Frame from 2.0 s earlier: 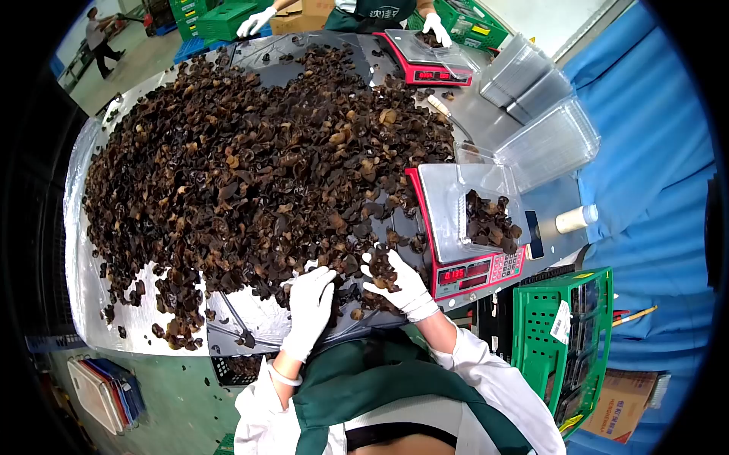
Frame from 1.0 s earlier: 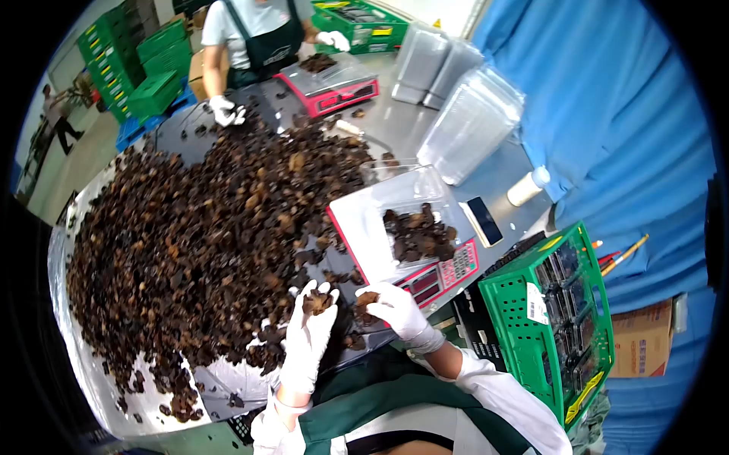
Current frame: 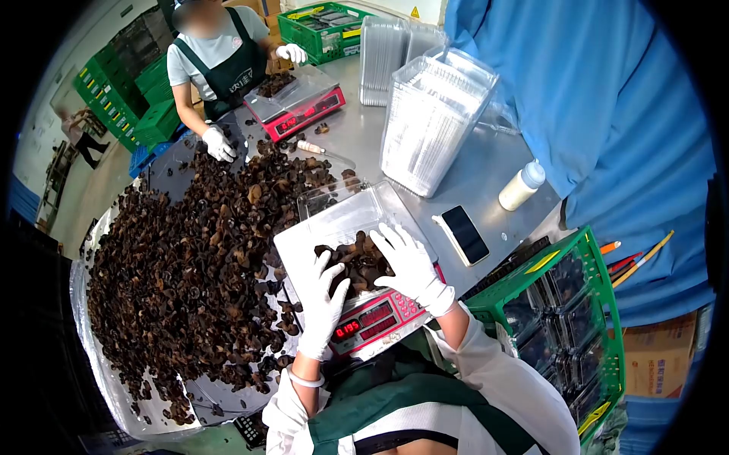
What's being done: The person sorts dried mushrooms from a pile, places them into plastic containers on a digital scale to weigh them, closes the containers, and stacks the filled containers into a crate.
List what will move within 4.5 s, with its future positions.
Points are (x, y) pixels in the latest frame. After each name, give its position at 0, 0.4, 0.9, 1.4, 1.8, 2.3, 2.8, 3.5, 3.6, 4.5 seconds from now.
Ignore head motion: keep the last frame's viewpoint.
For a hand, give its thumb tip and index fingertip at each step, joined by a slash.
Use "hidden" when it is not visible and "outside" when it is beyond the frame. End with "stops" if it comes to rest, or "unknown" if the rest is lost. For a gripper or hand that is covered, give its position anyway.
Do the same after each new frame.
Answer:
clear plastic clamshell container: (355, 257) (355, 257) (355, 257) (355, 257) (355, 257) (355, 257) (355, 257) (354, 257) (350, 256) (344, 286)
few dried mushroom pieces: hidden hidden hidden hidden hidden (278, 330) (287, 304) hidden hidden hidden
left hand: (346, 283)/(340, 267) (347, 288)/(345, 269) (347, 292)/(341, 268) (201, 393)/(200, 390) (223, 384)/(212, 379) (292, 336)/(289, 324) (276, 303)/(286, 295) (308, 302)/(307, 287) (307, 302)/(309, 288) (303, 318)/(299, 317)
right hand: (378, 284)/(374, 232) (375, 267)/(375, 260) (356, 284)/(345, 274) (397, 245)/(395, 230) (387, 255)/(383, 244) (402, 267)/(400, 257) (393, 271)/(392, 252) (380, 207)/(380, 196) (386, 211)/(383, 195) (380, 307)/(377, 288)

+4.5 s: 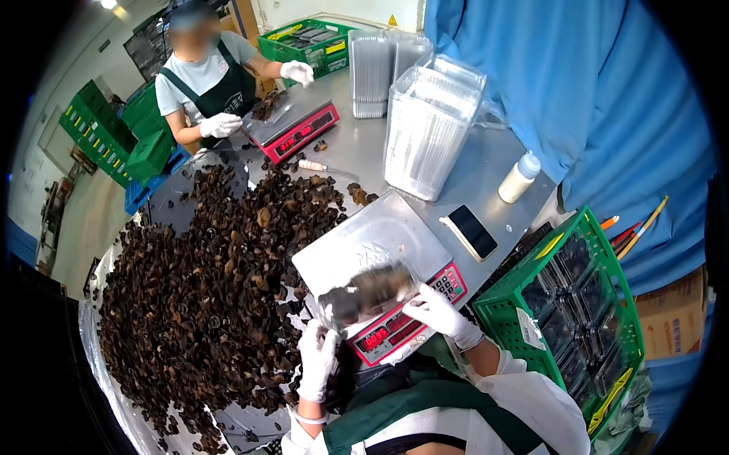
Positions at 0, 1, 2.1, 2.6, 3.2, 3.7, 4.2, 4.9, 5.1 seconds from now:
clear plastic clamshell container: (367, 296) (385, 330) hidden hidden hidden hidden hidden hidden hidden
clear plastic clamshell container: hidden hidden hidden hidden (422, 224) (372, 275) stops
handful of dried mushrooms: hidden hidden hidden hidden hidden hidden (278, 406) (290, 397) (291, 401)
left hand: (332, 333)/(328, 332) (366, 325)/(361, 302) (376, 379)/(369, 365) (341, 413)/(335, 402) (261, 417)/(260, 415) (254, 402)/(256, 399) (231, 428)/(237, 421) (287, 412)/(272, 402) (298, 415)/(271, 400)
right hand: (406, 311)/(400, 293) (440, 341)/(447, 298) (436, 120)/(442, 117) (450, 105)/(470, 103) (396, 243)/(400, 238) (285, 388)/(280, 382) (285, 361)/(281, 355) (297, 385)/(286, 376) (298, 405)/(279, 381)

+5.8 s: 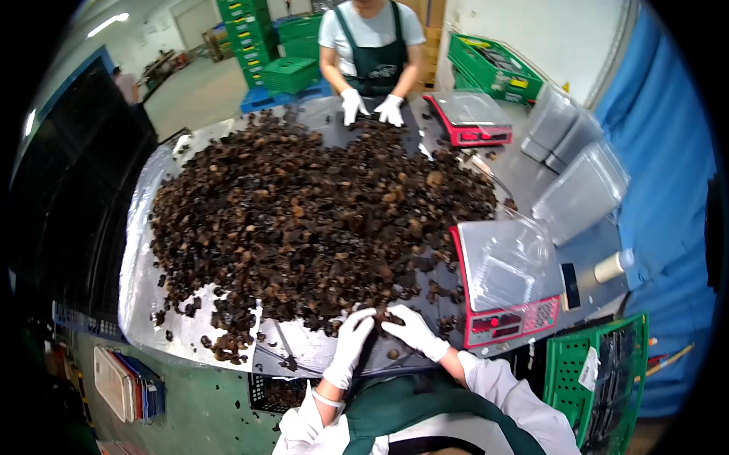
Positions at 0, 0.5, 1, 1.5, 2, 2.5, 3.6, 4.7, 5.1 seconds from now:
handful of dried mushrooms: (380, 317) (487, 273) (512, 284) stops
handful of dried mushrooms: hidden hidden hidden hidden hidden hidden (328, 345) (345, 339) (342, 334)
left hand: (371, 321)/(373, 313) (451, 249)/(471, 250) (492, 302)/(495, 289) (366, 344)/(362, 340) (321, 341)/(312, 331) (335, 358)/(326, 339) (336, 357)/(320, 335) (350, 358)/(345, 344) (343, 348)/(342, 338)
right hand: (385, 324)/(386, 313) (515, 268)/(508, 255) (530, 282)/(533, 265) (382, 316)/(386, 308) (340, 328)/(327, 290) (376, 352)/(366, 342) (353, 312)/(355, 303) (358, 356)/(343, 326) (361, 337)/(353, 326)

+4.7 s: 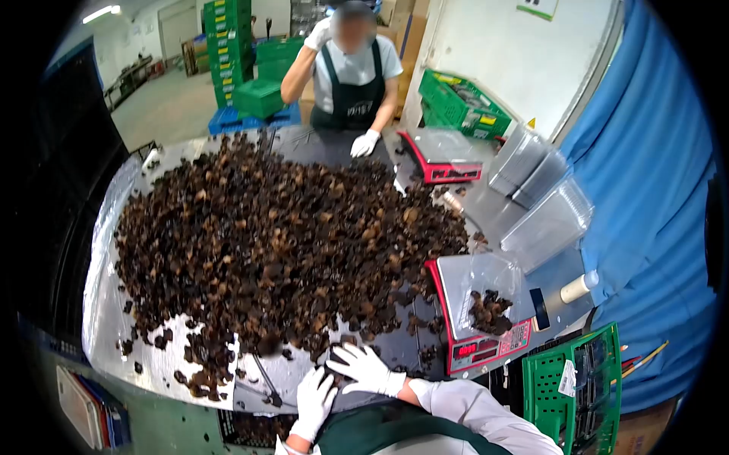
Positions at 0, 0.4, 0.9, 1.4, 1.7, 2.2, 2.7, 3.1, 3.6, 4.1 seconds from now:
handful of dried mushrooms: hidden (339, 354) (401, 341) (521, 297) hidden hidden hidden hidden hidden hidden
handful of dried mushrooms: (330, 373) (327, 368) (358, 340) (465, 300) (493, 300) hidden hidden hidden hidden hidden
few dried mushroom pieces: hidden hidden hidden hidden hidden (390, 365) (379, 374) (403, 382) hidden hidden
left hand: (336, 391)/(331, 378) (329, 382)/(327, 372) (332, 335)/(349, 326) (454, 298)/(460, 290) (488, 303)/(489, 291) (360, 350)/(360, 341) (361, 370)/(366, 365) (374, 390)/(388, 373) (312, 424)/(305, 416) (358, 376)/(356, 369)
right hand: (345, 389)/(328, 361) (346, 370)/(337, 360) (416, 325)/(397, 318) (527, 295)/(520, 286) (506, 315)/(511, 298) (535, 304)/(533, 302) (509, 283)/(511, 282) (431, 375)/(423, 365) (406, 381)/(397, 367) (422, 346)/(412, 342)

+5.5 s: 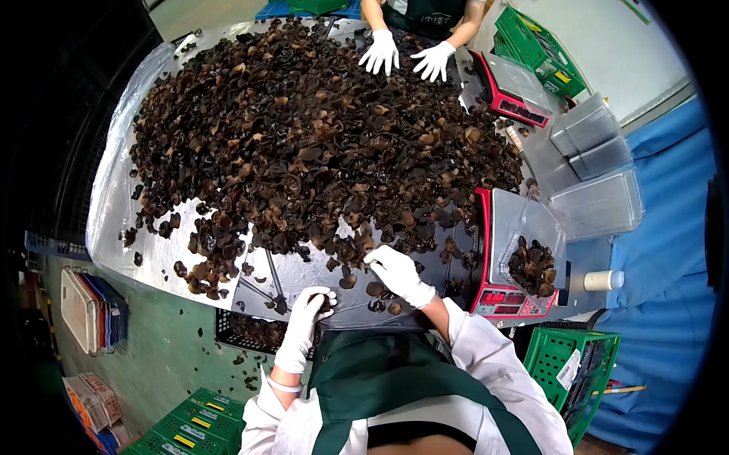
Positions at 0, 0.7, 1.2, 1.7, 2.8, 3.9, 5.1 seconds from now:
clear plastic clamshell container: (533, 257) (533, 257) (533, 257) (533, 257) (515, 258) (514, 266) (504, 310)
few dried mushroom pieces: (374, 264) (374, 251) (405, 254) (433, 264) hidden hidden hidden
few dried mushroom pieces: (325, 304) (327, 259) (285, 285) (281, 306) hidden hidden hidden
left hand: (320, 296)/(327, 291) (332, 256)/(330, 249) (281, 285)/(291, 279) (261, 299)/(272, 287) (475, 258)/(478, 248) (493, 256)/(486, 250) (521, 261)/(521, 254)
right hand: (372, 265)/(369, 260) (370, 252)/(367, 245) (404, 255)/(393, 245) (429, 266)/(416, 255) (568, 258)/(565, 251) (549, 292)/(563, 277) (554, 324)/(574, 296)

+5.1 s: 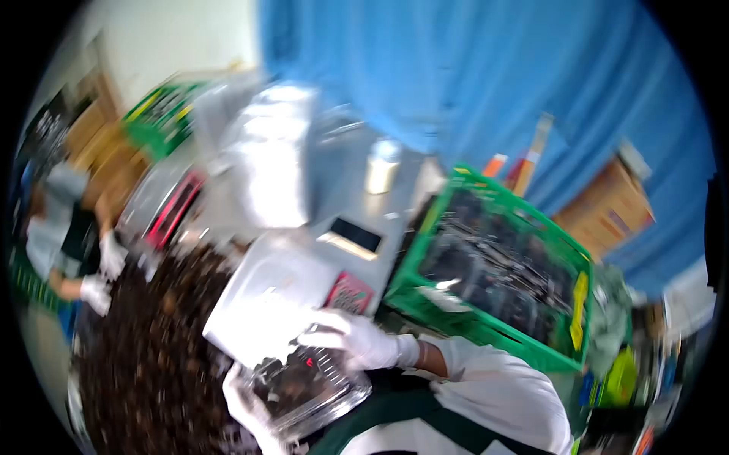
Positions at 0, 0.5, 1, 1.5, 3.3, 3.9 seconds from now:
clear plastic clamshell container: (308, 389) (509, 269) hidden hidden hidden hidden
left hand: (249, 376)/(245, 369) (310, 315)/(305, 290) outside unknown
right hand: (335, 361)/(302, 338) (532, 241)/(530, 225) (294, 131)/(289, 112) (284, 126)/(291, 125) (273, 154)/(274, 148) (269, 153)/(274, 152)

